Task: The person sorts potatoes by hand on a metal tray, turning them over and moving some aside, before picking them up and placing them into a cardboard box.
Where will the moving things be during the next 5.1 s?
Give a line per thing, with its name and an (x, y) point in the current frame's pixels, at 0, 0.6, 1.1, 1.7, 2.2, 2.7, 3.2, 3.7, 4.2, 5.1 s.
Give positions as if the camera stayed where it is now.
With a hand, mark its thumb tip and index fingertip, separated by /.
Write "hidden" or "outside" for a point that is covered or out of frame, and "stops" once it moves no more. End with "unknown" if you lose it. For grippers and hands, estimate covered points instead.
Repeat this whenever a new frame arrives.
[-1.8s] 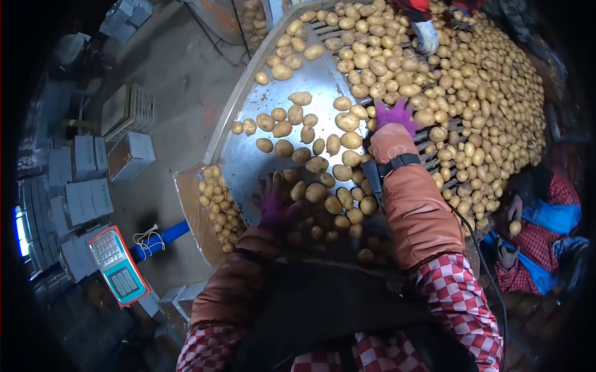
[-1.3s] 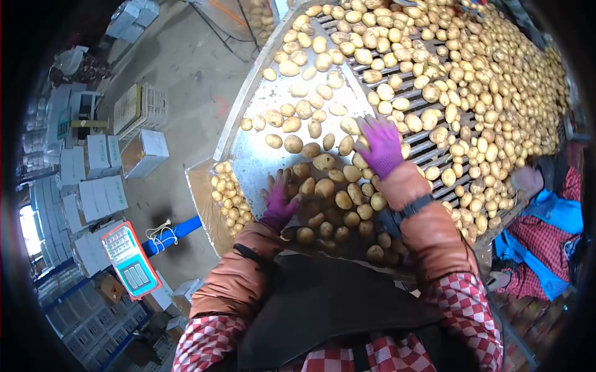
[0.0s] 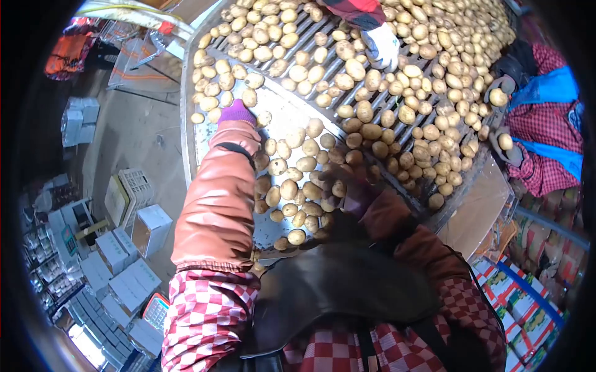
handful of small potatoes: (339, 189) (369, 196) (404, 192) (429, 197) (416, 189) (244, 275) hidden hidden hidden hidden
handful of small potatoes: hidden hidden hidden hidden hidden hidden hidden hidden (377, 159) (316, 204)
left hand: (257, 118)/(245, 106) (344, 130)/(350, 115) (394, 161)/(383, 141) (400, 127)/(385, 112) (387, 157)/(383, 136) (239, 275)/(238, 258) (300, 209)/(298, 194) (333, 137)/(329, 126) (323, 105)/(315, 87) (313, 191)/(324, 179)
right hand: (334, 169)/(320, 176) (379, 184)/(357, 175) (420, 180)/(397, 173) (443, 188)/(420, 181) (426, 180)/(409, 178) (246, 277)/(241, 266) (384, 204)/(378, 188) (395, 184)/(393, 172) (369, 152)/(361, 139) (317, 223)/(309, 195)

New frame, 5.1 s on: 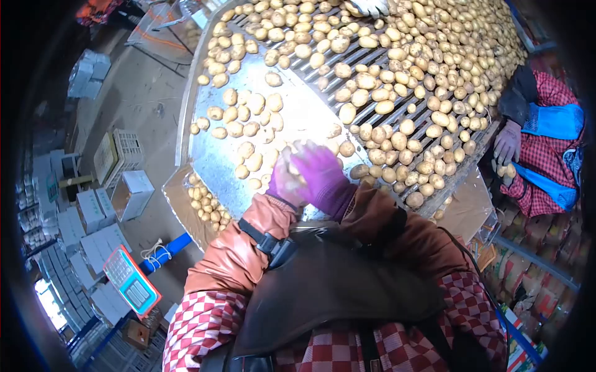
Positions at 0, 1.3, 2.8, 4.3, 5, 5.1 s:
left hand: (293, 153)/(306, 146) (312, 127)/(319, 114) (191, 216)/(186, 208) (232, 204)/(245, 196) (339, 181)/(346, 172) (345, 177)/(346, 171)
right hand: (291, 186)/(289, 156) (386, 199)/(393, 185) (365, 190)/(377, 172) (330, 215)/(335, 199) (369, 212)/(379, 196) (383, 204)/(390, 189)

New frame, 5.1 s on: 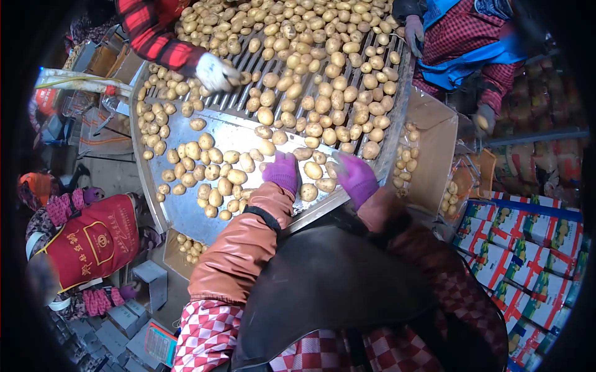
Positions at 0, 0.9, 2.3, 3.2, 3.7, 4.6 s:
handful of small potatoes: hidden hidden (303, 181) (284, 195) (285, 170) (195, 277)
small yellow potato: hidden hidden hidden (315, 76) (296, 92) hidden
left hand: (292, 168)/(291, 162) (248, 171)/(270, 163) (294, 160)/(313, 163) (272, 174)/(284, 174) (266, 153)/(283, 141) (184, 274)/(188, 267)
right hand: (336, 169)/(335, 153) (332, 157)/(321, 137) (332, 134)/(328, 114) (316, 80)/(311, 73) (297, 101)/(291, 85) (351, 68)/(351, 60)

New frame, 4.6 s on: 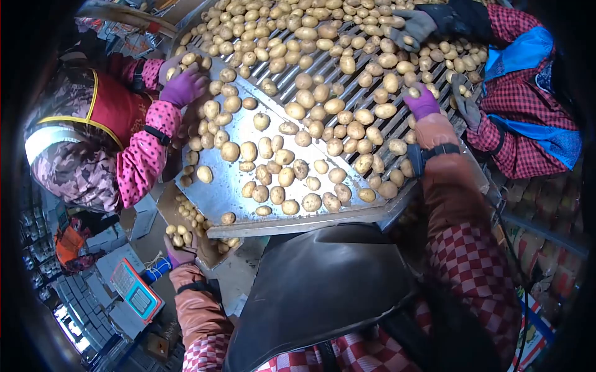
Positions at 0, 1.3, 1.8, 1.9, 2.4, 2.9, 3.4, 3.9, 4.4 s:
handful of small potatoes: (414, 92) (320, 196) hidden hidden hidden hidden hidden hidden hidden
large yellow potato: (387, 190) (387, 190) (367, 192) (368, 191) (526, 247) hidden hidden hidden hidden
left hand: (169, 231)/(176, 225) (311, 174)/(329, 175) (186, 217)/(184, 212) (216, 203)/(207, 193) (317, 193)/(321, 173) (297, 180)/(291, 158) (286, 195)/(286, 176) (249, 200)/(249, 186) (253, 203)/(250, 188)
right hand: (407, 95)/(411, 86) (335, 197)/(333, 176) (363, 193)/(359, 188) (369, 185)/(361, 182) (523, 252)/(524, 244) (491, 251)/(501, 251) (372, 147)/(401, 133) (359, 55)/(358, 42) (338, 54)/(336, 47)

